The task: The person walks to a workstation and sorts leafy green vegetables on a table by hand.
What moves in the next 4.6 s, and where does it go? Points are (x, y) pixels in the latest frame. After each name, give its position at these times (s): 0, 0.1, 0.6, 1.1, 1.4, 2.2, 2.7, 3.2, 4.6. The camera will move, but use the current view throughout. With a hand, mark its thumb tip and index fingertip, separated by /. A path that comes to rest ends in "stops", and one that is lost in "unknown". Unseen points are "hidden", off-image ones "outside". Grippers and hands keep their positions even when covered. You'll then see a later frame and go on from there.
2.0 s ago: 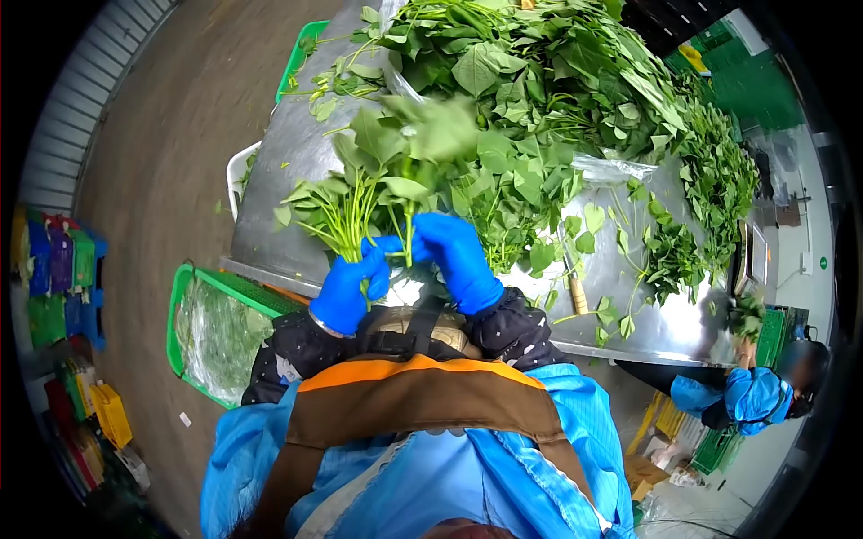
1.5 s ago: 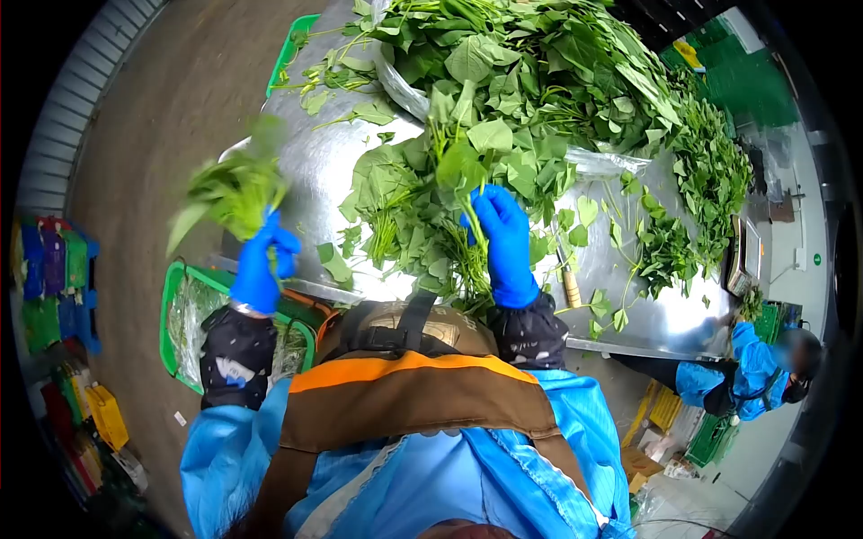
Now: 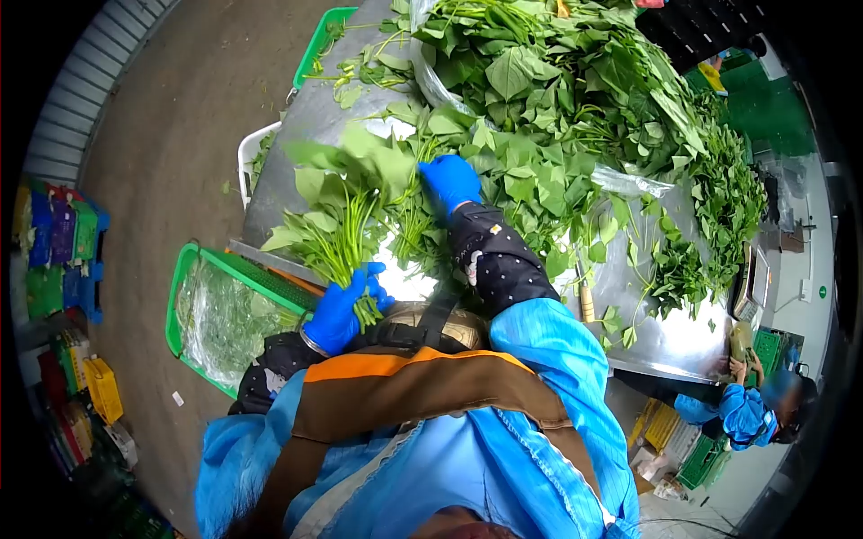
bunch of leafy green stems: (337, 222) (334, 219) (359, 172) (314, 171) (258, 169) (261, 171) (295, 182) (328, 162) (372, 170)
left hand: (359, 271)/(379, 269) (352, 264)/(370, 258) (412, 212)/(407, 204) (375, 217)/(365, 211) (324, 200)/(325, 192) (306, 193)/(319, 186) (331, 205)/(339, 206) (365, 196)/(370, 198) (434, 221)/(430, 217)
right hand: (422, 165)/(436, 174) (425, 165)/(438, 172) (430, 175)/(431, 172) (503, 158)/(496, 159) (491, 167)/(490, 159) (443, 190)/(441, 186) (475, 238)/(476, 231) (433, 267)/(428, 233) (467, 262)/(473, 247)

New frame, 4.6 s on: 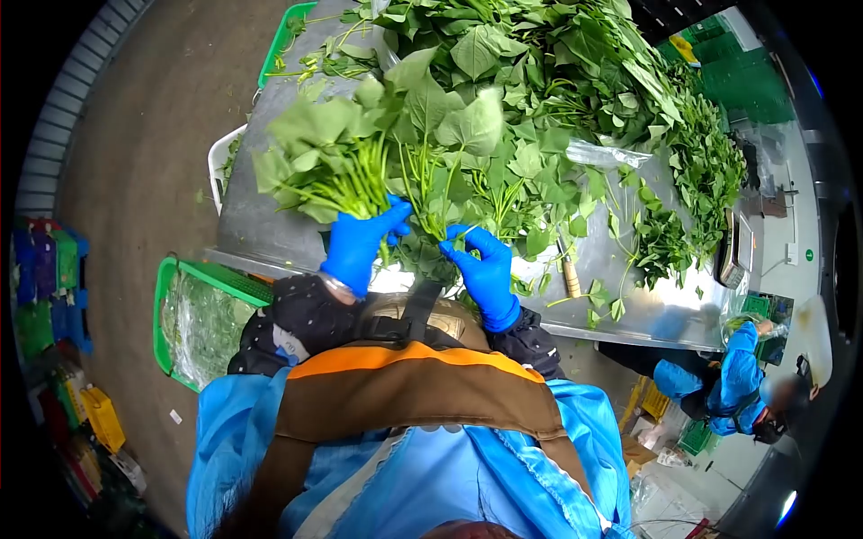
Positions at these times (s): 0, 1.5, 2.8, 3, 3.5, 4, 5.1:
bunch of leafy green stems: (337, 162) (321, 131) (227, 147) (291, 140) (342, 157) (317, 149) (362, 149)
left hand: (405, 208)/(401, 205) (358, 154)/(375, 156) (290, 143)/(296, 154) (343, 163)/(342, 170) (384, 196)/(400, 190) (365, 187)/(369, 195) (394, 199)/(402, 199)
right hand: (443, 248)/(448, 232) (406, 228)/(413, 205) (397, 294)/(386, 266) (400, 228)/(409, 178) (391, 223)/(393, 231) (481, 215)/(474, 216) (554, 203)/(545, 198)

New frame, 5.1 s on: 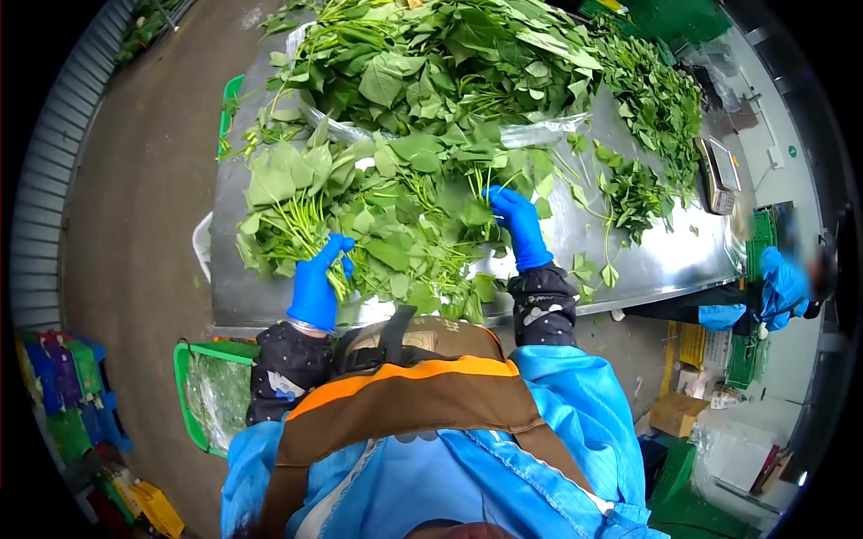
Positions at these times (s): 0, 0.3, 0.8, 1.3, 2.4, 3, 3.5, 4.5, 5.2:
bunch of leafy green stems: (290, 209) (337, 188) (363, 187) (452, 196) (666, 220) (656, 224) stops
small heap of loose green leaves: (418, 222) (418, 222) (418, 222) (418, 222) (418, 222) (392, 234) (368, 226) (341, 244) (341, 244)
left hand: (337, 241)/(346, 239) (384, 228)/(389, 225) (415, 231)/(417, 226) (454, 287)/(452, 259) (475, 277)/(454, 269) (330, 248)/(313, 216) (356, 252)/(350, 213) (361, 271)/(369, 268) (406, 267)/(409, 281)
right hand: (495, 195)/(486, 193) (490, 213)/(479, 208) (438, 231)/(433, 224) (424, 247)/(441, 227) (666, 248)/(680, 240) (534, 254)/(530, 238) (441, 246)/(441, 222) (451, 228)/(451, 211) (435, 244)/(435, 229)

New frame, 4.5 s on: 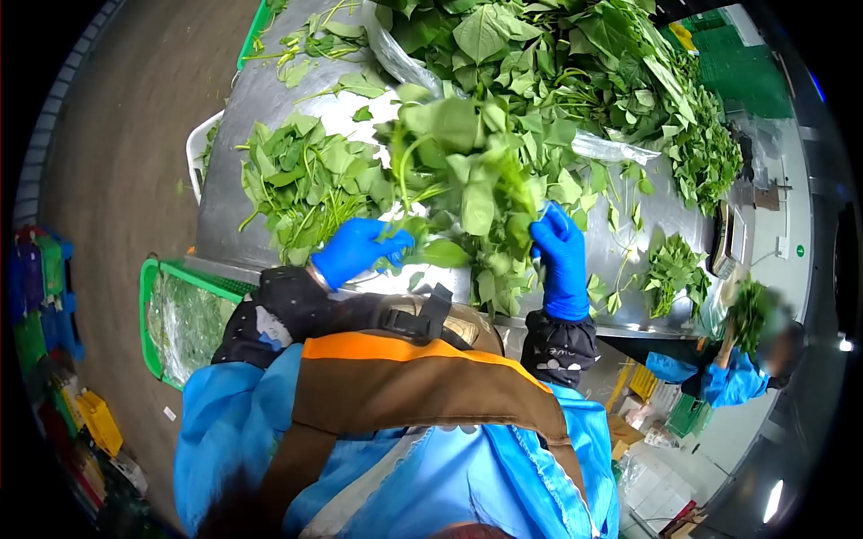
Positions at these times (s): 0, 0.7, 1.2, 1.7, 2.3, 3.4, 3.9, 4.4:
smaller bunch of leafy green stems: (429, 168) (425, 186) (420, 177) (461, 182) (525, 183) (549, 190) (610, 205) (548, 184)
left hand: (397, 241)/(405, 238) (454, 253)/(450, 267) (424, 271)/(430, 265) (433, 271)/(429, 266) (522, 238)/(517, 233) (521, 295)/(535, 248) (412, 261)/(422, 237) (491, 257)/(505, 199)
right hand: (518, 228)/(519, 207) (494, 238)/(495, 220) (513, 199)/(507, 201) (473, 212)/(479, 221) (540, 225)/(523, 222) (567, 225)/(549, 214) (604, 215)/(589, 208) (579, 212)/(557, 205)

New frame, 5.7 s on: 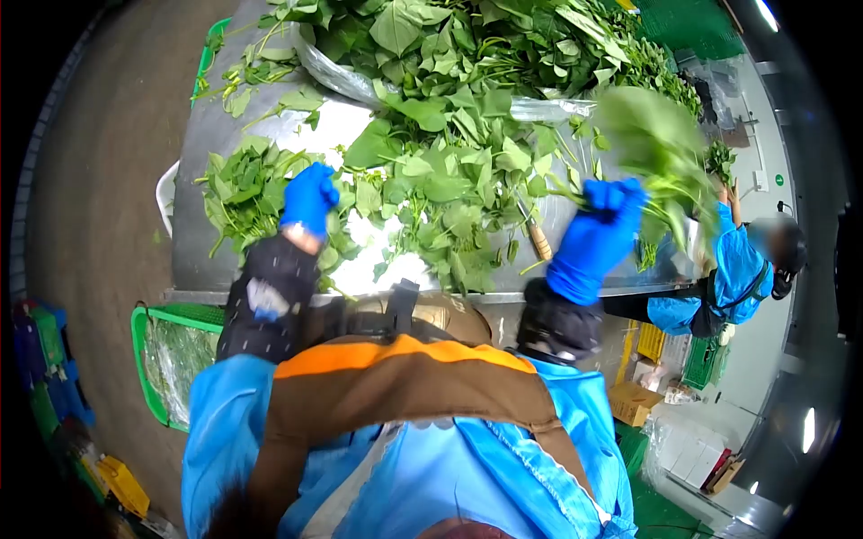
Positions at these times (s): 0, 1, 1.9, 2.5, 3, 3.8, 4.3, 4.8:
smaller bunch of leafy green stems: (654, 162) (273, 166) (273, 160) (366, 110) (330, 102) (240, 101) (280, 95) (329, 133)
left hand: (323, 169)/(329, 172) (339, 201)/(357, 191) (327, 186)/(349, 180) (390, 157)/(376, 174) (385, 141)/(373, 153) (283, 105)/(282, 135) (322, 127)/(327, 155) (354, 177)/(381, 161)
right hand: (635, 192)/(620, 199) (502, 130)/(492, 134) (490, 181)/(477, 196) (427, 222)/(427, 229) (414, 180)/(415, 183) (380, 196)/(381, 204) (385, 187)/(362, 216) (360, 224)/(366, 216)

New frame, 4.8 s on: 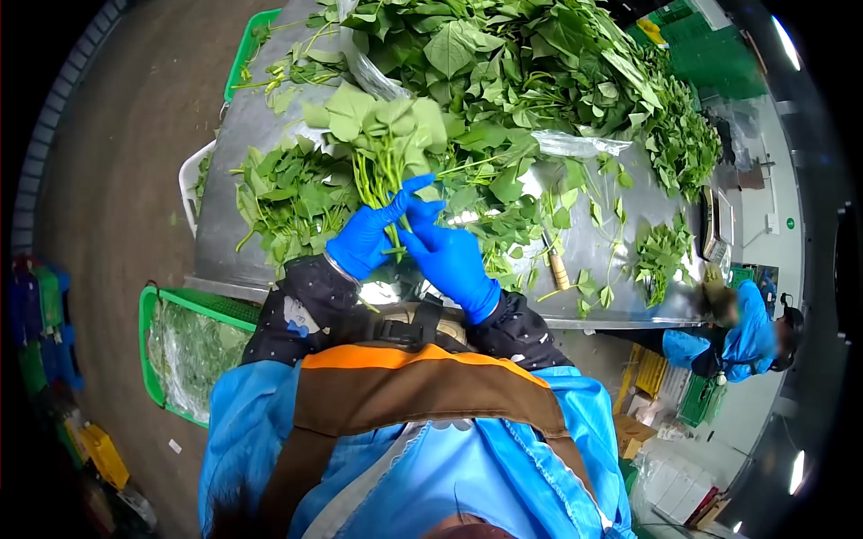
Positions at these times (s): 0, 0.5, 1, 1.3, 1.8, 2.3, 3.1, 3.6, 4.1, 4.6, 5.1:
smaller bunch of leafy green stems: (382, 148) (312, 120) (408, 160) (451, 167) (374, 118) (427, 180) (698, 258) (662, 254) hidden hidden hidden
knife with wooden handle: (557, 267) (557, 267) (557, 267) (557, 267) (557, 267) (557, 267) (557, 267) (557, 267) (557, 267) (547, 250) hidden
small heap of loose green leaves: (330, 202) (330, 202) (330, 202) (330, 202) (330, 202) (330, 202) (330, 202) (330, 202) (330, 202) (370, 183) (306, 177)
left hand: (405, 195)/(428, 182) (361, 181)/(383, 183) (449, 211)/(450, 225) (481, 245)/(475, 250) (431, 170)/(430, 177) (465, 239)/(474, 240) (581, 297)/(579, 294) (580, 285)/(578, 284) (571, 300)/(572, 288) (377, 239)/(378, 214) (350, 263)/(362, 243)
right hand: (402, 241)/(407, 233) (475, 166)/(474, 159) (497, 234)/(495, 223) (461, 261)/(454, 259) (476, 233)/(473, 217) (456, 271)/(458, 262) (681, 277)/(686, 271) (656, 275)/(660, 273) (595, 262)/(601, 245) (548, 267)/(559, 246) (421, 152)/(427, 134)

